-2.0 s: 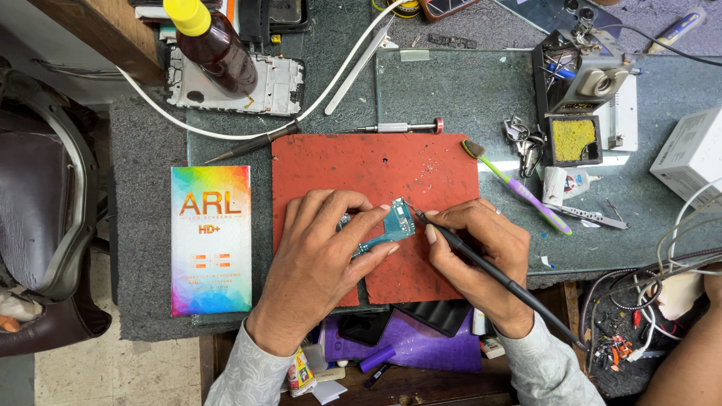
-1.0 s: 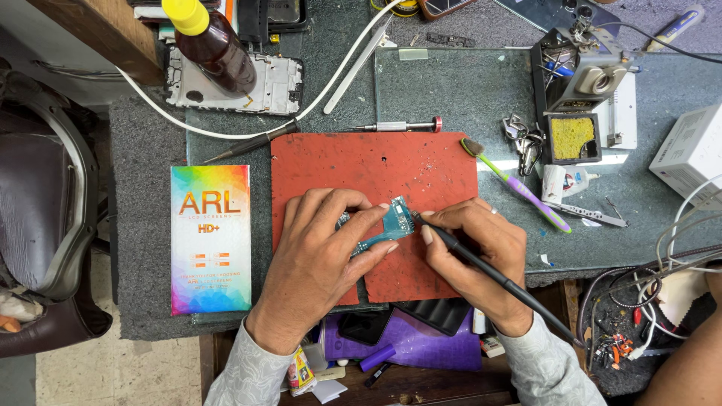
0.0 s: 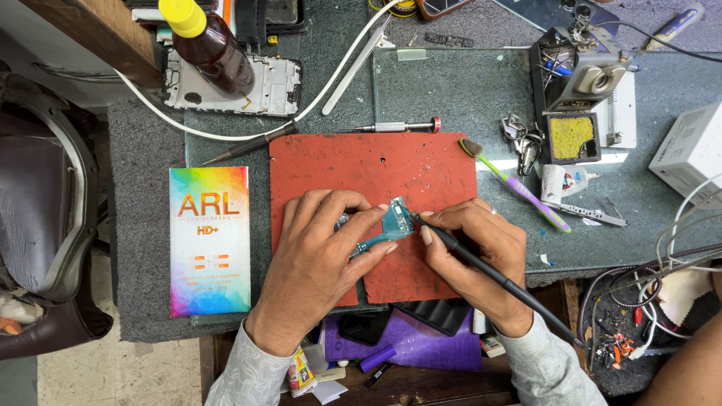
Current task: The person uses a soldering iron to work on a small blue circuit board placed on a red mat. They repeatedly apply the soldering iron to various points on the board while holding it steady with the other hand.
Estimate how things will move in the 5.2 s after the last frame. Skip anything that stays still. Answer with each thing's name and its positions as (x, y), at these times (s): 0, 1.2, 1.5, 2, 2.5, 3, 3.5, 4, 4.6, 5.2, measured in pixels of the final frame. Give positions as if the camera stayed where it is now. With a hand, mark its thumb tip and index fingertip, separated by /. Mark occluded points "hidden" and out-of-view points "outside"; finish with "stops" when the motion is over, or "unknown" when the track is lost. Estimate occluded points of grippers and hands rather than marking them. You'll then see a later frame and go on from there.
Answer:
right hand: (429, 231)/(432, 222) (433, 231)/(437, 224) (432, 232)/(436, 223) (430, 232)/(435, 224) (430, 236)/(436, 230) (428, 237)/(435, 231) (430, 237)/(434, 230) (444, 228)/(440, 217) (427, 245)/(429, 227) (427, 251)/(427, 234)

